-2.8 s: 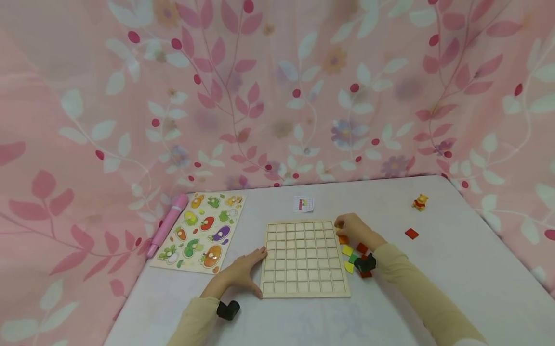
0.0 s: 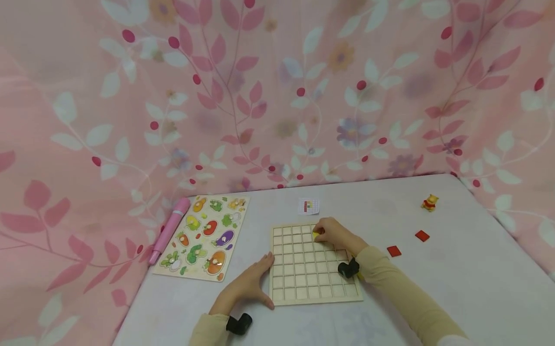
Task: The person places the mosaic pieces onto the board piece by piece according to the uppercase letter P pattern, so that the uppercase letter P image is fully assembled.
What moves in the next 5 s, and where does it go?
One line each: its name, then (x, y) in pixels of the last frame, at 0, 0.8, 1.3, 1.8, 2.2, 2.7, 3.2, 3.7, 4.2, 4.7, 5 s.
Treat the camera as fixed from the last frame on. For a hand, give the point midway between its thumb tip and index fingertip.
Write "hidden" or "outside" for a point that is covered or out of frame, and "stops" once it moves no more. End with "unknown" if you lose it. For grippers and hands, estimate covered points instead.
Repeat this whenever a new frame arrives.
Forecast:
orange square mosaic tile: (353, 245) (353, 245) (353, 245) (353, 245) (354, 243) (354, 244) (352, 239) (340, 234) (330, 229) (316, 229) (311, 232)
right hand: (312, 237) (311, 237) (332, 227) (348, 233) (348, 243) (350, 247) (346, 242) (335, 236) (326, 231) (311, 232) (305, 234)

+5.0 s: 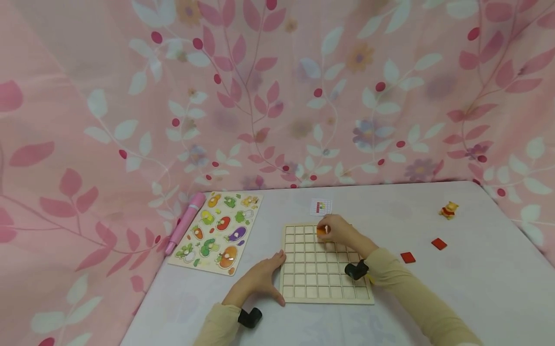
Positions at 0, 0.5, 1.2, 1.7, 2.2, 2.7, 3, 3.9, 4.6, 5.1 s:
red square mosaic tile: (383, 257) (383, 257) (383, 257) (383, 257) (383, 257) (383, 257) (383, 257) (386, 255) (376, 245) (358, 233)
right hand: (316, 234) (314, 238) (316, 235) (324, 229) (349, 225) (372, 242) (377, 252) (381, 260) (371, 249) (355, 237)

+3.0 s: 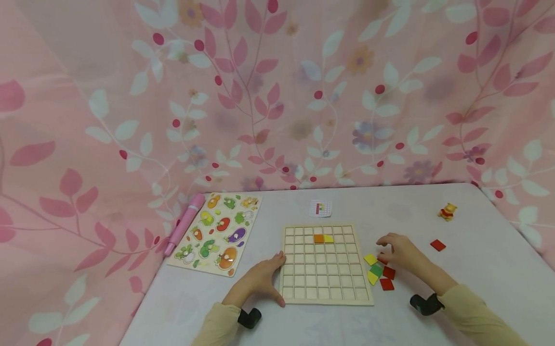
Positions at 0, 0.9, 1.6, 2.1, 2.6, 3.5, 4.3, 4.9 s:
red square mosaic tile: (383, 259) (385, 256) (376, 246) (358, 234) (342, 229) (311, 230) (309, 236) (309, 239)
right hand: (376, 253) (381, 261) (370, 250) (354, 238) (337, 232) (305, 232) (304, 241) (309, 231)

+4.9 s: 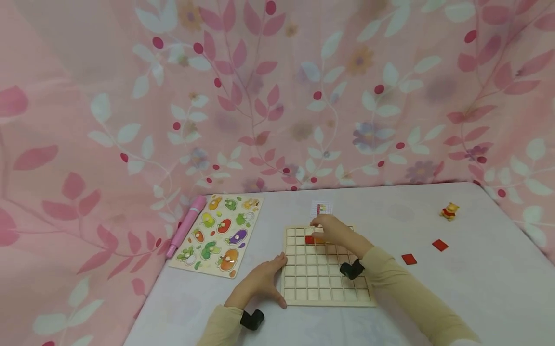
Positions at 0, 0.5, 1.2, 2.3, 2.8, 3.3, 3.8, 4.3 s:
red square mosaic tile: (391, 273) (391, 273) (391, 273) (391, 273) (391, 272) (392, 265) (376, 251) (364, 245)
right hand: (310, 232) (352, 219) (382, 239) (391, 277) (391, 276) (390, 271) (375, 256) (360, 249)

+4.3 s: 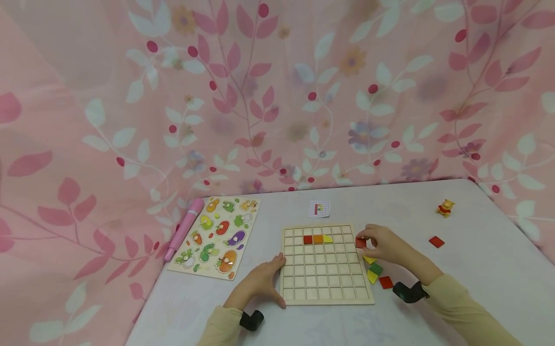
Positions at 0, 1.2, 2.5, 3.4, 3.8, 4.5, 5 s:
red square mosaic tile: (361, 243) (328, 235) (310, 249) stops
right hand: (357, 247) (326, 238) (308, 252) (308, 252) (308, 252) (313, 247) (335, 237)

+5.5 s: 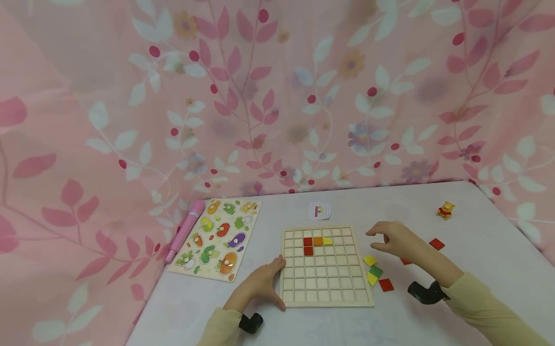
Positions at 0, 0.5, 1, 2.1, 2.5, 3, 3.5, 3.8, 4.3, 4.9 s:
red square mosaic tile: (386, 285) (386, 285) (385, 285) (384, 282) (373, 272) (364, 264) (347, 259) (337, 255) (320, 254) (311, 260)
right hand: (368, 243) (379, 276) (381, 288) (380, 286) (369, 276) (360, 267) (344, 262) (332, 258) (317, 258) (307, 262)

